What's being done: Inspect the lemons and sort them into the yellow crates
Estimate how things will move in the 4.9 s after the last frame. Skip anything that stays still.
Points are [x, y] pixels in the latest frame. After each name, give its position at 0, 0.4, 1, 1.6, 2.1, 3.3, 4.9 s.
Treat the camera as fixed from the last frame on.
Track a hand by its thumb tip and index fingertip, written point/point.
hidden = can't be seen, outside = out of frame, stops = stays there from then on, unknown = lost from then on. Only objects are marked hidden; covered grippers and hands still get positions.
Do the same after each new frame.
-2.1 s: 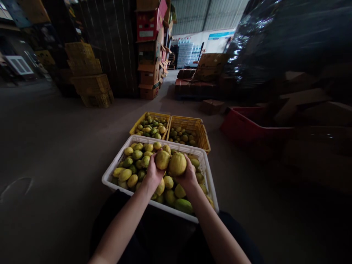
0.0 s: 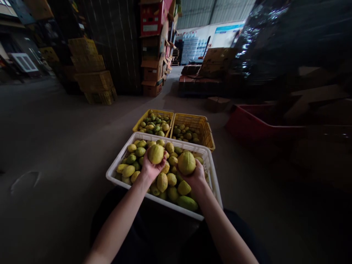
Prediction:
yellow lemon: [156, 154] [157, 157] [153, 158] [154, 161] [157, 163] [162, 165] [154, 155]
large yellow-green lemon: [186, 163] [185, 164] [182, 165] [178, 166] hidden [178, 170] [180, 163]
left hand: [151, 148]/[162, 147] [152, 146]/[160, 147] [147, 152]/[154, 150] [147, 155]/[153, 152] [151, 152]/[157, 154] [156, 151]/[165, 159] [150, 151]/[160, 150]

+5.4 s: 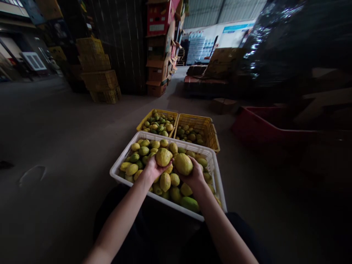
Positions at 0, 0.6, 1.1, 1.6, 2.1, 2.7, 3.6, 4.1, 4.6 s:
yellow lemon: [163, 157] [161, 156] [163, 157] [165, 157] [163, 153] [165, 159] [162, 160] [160, 159] [169, 164]

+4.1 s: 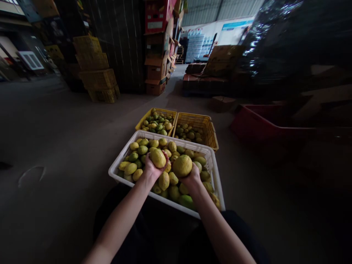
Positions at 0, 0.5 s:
yellow lemon: [158, 158] [167, 163]
left hand: [152, 152]/[160, 149] [158, 149]/[167, 155]

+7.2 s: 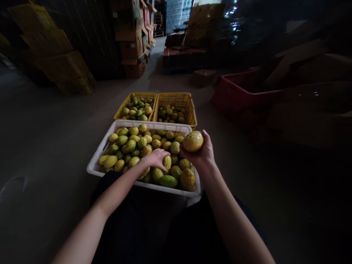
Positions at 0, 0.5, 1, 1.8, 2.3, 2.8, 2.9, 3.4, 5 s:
brown-spotted yellow lemon: [193, 142] [172, 141] [152, 140] [154, 139] [157, 139] [152, 139] [150, 138] [146, 134] hidden
oblong yellow-green lemon: [167, 162] [132, 142] [129, 140] [133, 139] [135, 138] [132, 143] [133, 143] [131, 146] [111, 152]
left hand: [166, 171]/[170, 157] [133, 135]/[145, 138] [132, 131]/[139, 129] [133, 131]/[142, 128] [135, 132]/[143, 130] [134, 136]/[141, 131] [135, 137]/[140, 132] [135, 140]/[141, 136] unknown

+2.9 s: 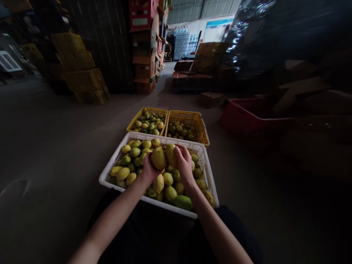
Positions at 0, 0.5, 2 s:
oblong yellow-green lemon: [158, 159] [158, 162] [155, 168]
right hand: [175, 147]/[173, 147] [167, 152]/[167, 144] [156, 171]/[161, 157]

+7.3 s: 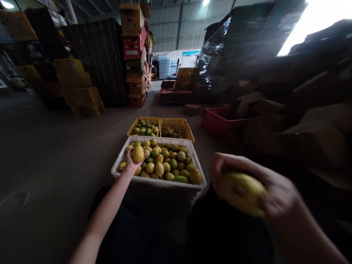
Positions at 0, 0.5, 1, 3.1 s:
brown-spotted yellow lemon: [137, 153] [146, 157] [154, 157] [173, 161]
left hand: [134, 147]/[139, 145] [143, 150]/[144, 150] [150, 151]/[151, 150] unknown

